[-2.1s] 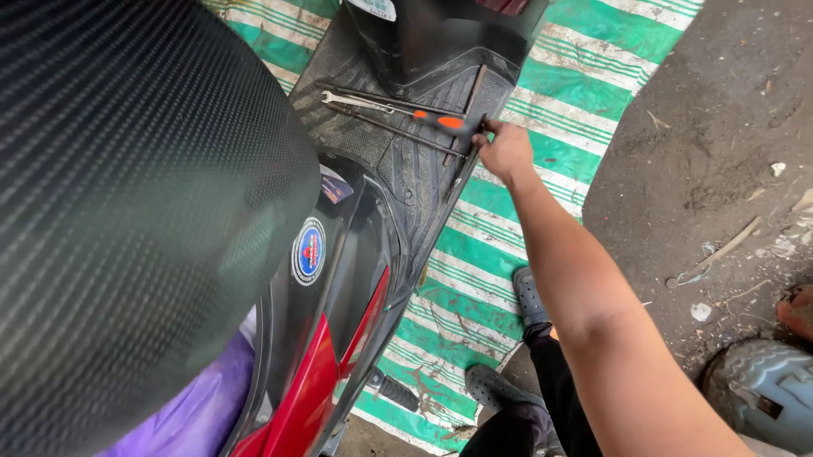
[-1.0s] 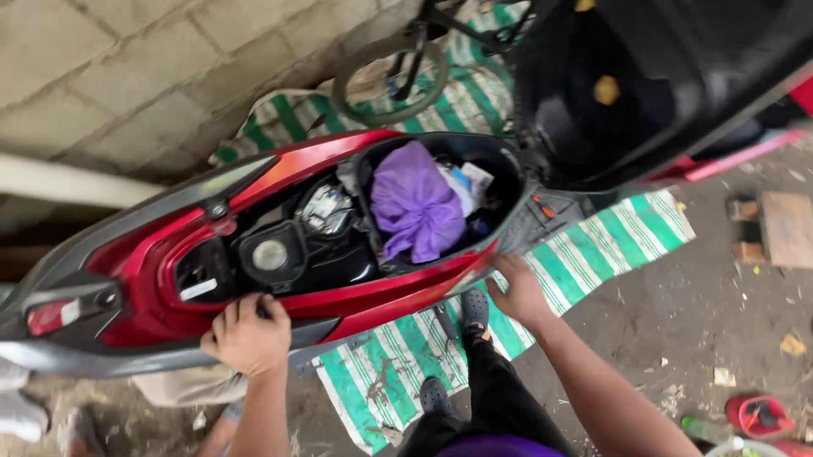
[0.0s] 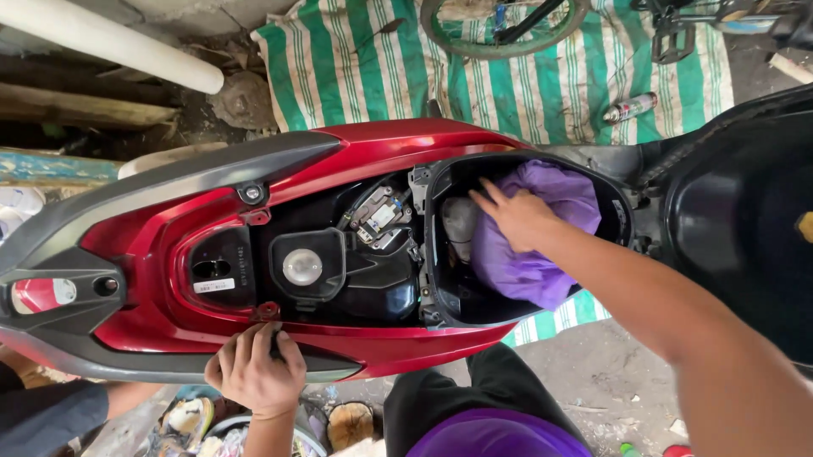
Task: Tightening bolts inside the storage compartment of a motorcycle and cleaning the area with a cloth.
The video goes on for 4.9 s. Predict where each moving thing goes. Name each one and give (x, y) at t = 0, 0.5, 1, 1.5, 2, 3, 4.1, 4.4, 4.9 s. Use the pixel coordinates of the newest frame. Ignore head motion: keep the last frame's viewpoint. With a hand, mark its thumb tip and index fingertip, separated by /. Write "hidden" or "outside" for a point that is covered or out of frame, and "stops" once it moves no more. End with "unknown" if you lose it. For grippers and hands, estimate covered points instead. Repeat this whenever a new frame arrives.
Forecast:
purple cloth bag: (540, 231) (524, 222) (520, 242) stops
left hand: (276, 331)/(274, 322) (278, 329)/(277, 320) (265, 313)/(258, 307) (352, 347)/(285, 308) outside (752, 270)/(749, 269) (796, 291)/(778, 284) outside outside
right hand: (518, 236)/(471, 194) (484, 212)/(468, 184) outside outside outside outside outside outside outside

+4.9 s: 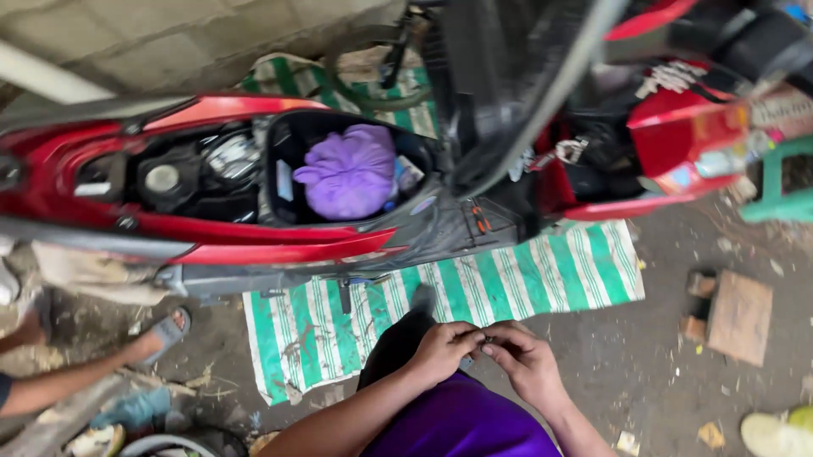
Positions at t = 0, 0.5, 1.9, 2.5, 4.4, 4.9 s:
left hand: (483, 332)/(484, 342) (219, 256)/(221, 244) (96, 200)/(105, 211) (94, 201)/(104, 213) unknown
right hand: (487, 348)/(483, 334) (406, 312)/(403, 307) (345, 179)/(351, 167) (337, 164)/(338, 168) (476, 236)/(480, 234) (478, 230)/(486, 233)

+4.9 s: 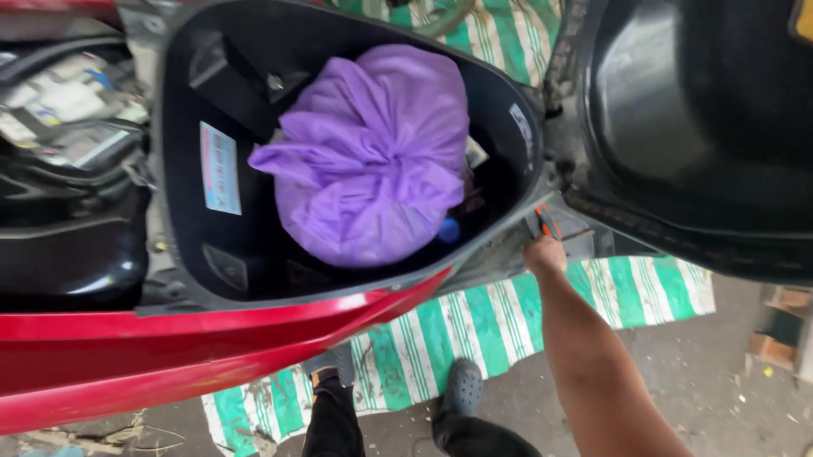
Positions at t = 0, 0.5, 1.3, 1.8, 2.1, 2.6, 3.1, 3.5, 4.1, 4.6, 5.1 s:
T-handle socket wrench: (533, 231) (559, 277) outside outside outside outside (180, 348) (181, 291) (147, 280) (218, 294) (230, 304)
right hand: (533, 239)/(541, 243) (561, 292)/(568, 298) outside outside unknown

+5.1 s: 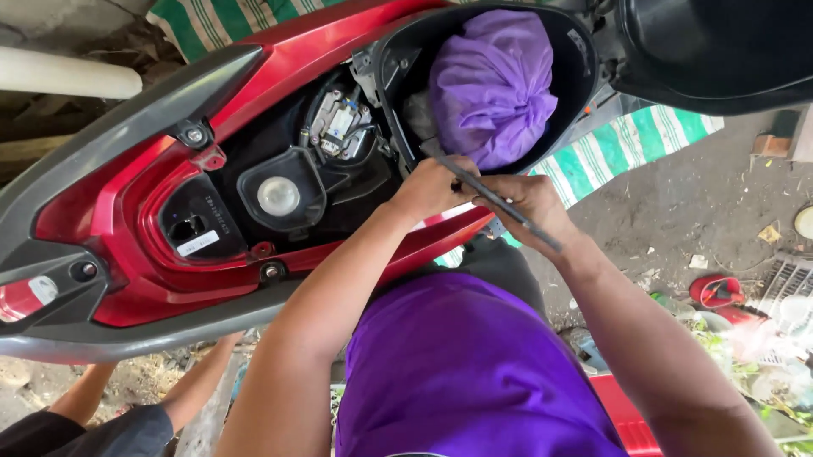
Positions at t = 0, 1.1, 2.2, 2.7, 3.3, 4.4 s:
T-handle socket wrench: (484, 193) (536, 197) (507, 198) (499, 202) (493, 195) (485, 180)
left hand: (480, 196)/(470, 188) (465, 185)/(465, 180) (461, 162)/(465, 171) (460, 159)/(464, 169) (457, 175)/(459, 173) (448, 156)/(467, 151)
right hand: (475, 203)/(469, 191) (515, 195)/(524, 198) (494, 199)/(501, 202) (484, 202)/(486, 203) (478, 198)/(494, 195) (476, 185)/(488, 172)

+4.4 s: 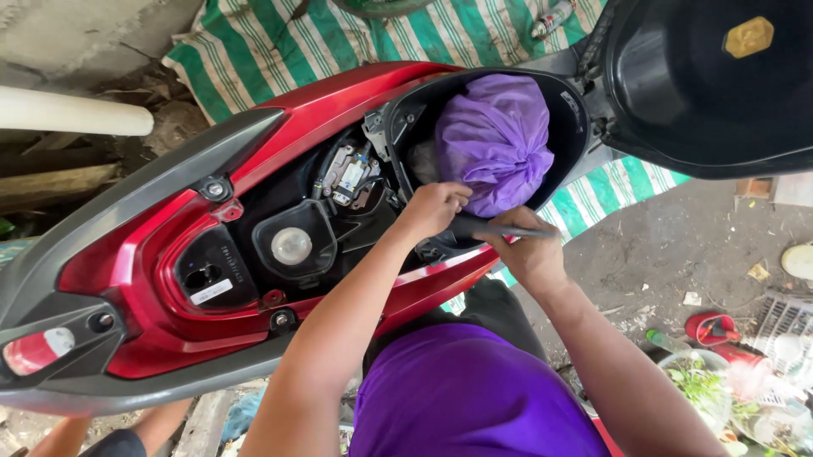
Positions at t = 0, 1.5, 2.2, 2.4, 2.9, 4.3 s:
T-handle socket wrench: (489, 228) (495, 234) (518, 229) (516, 227) (522, 223) (542, 229)
left hand: (452, 201)/(470, 196) (402, 290)/(408, 285) (403, 287)/(406, 283) (404, 287)/(405, 283) (407, 286)/(406, 284) (542, 249)/(523, 234)
right hand: (481, 233)/(492, 221) (485, 236)/(486, 229) (480, 235)/(487, 227) (485, 239)/(481, 229) (487, 237)/(479, 222) (503, 248)/(504, 219)

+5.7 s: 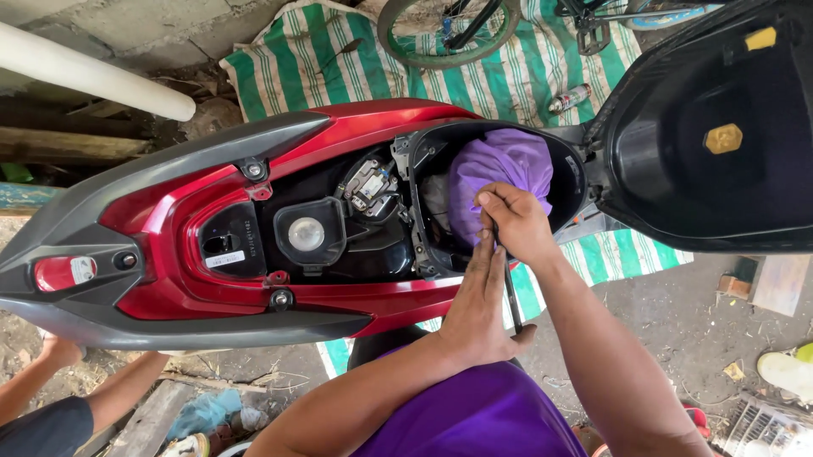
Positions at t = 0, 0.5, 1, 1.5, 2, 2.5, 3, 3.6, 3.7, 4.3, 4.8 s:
T-handle socket wrench: (507, 273) (506, 275) (505, 282) (520, 197) (466, 138) (434, 148) (443, 138) (481, 118) (486, 119) (458, 122) (468, 134)
left hand: (529, 322)/(503, 246) (507, 333)/(517, 246) (511, 344)/(500, 244) (426, 285)/(417, 266) (428, 291)/(421, 280) (427, 288)/(420, 282) (425, 288)/(420, 283) (460, 137)/(460, 119) (469, 135)/(467, 125) (474, 128)/(463, 123) (467, 143)/(468, 126)
right hand: (485, 194)/(474, 200) (508, 194)/(494, 204) (524, 260)/(484, 246) (537, 168)/(527, 176) (477, 129)/(480, 132) (441, 137)/(452, 143) (457, 136)/(466, 140) (455, 79)/(460, 105) (462, 78)/(476, 103) (486, 111)/(503, 120) (500, 127)/(498, 133)

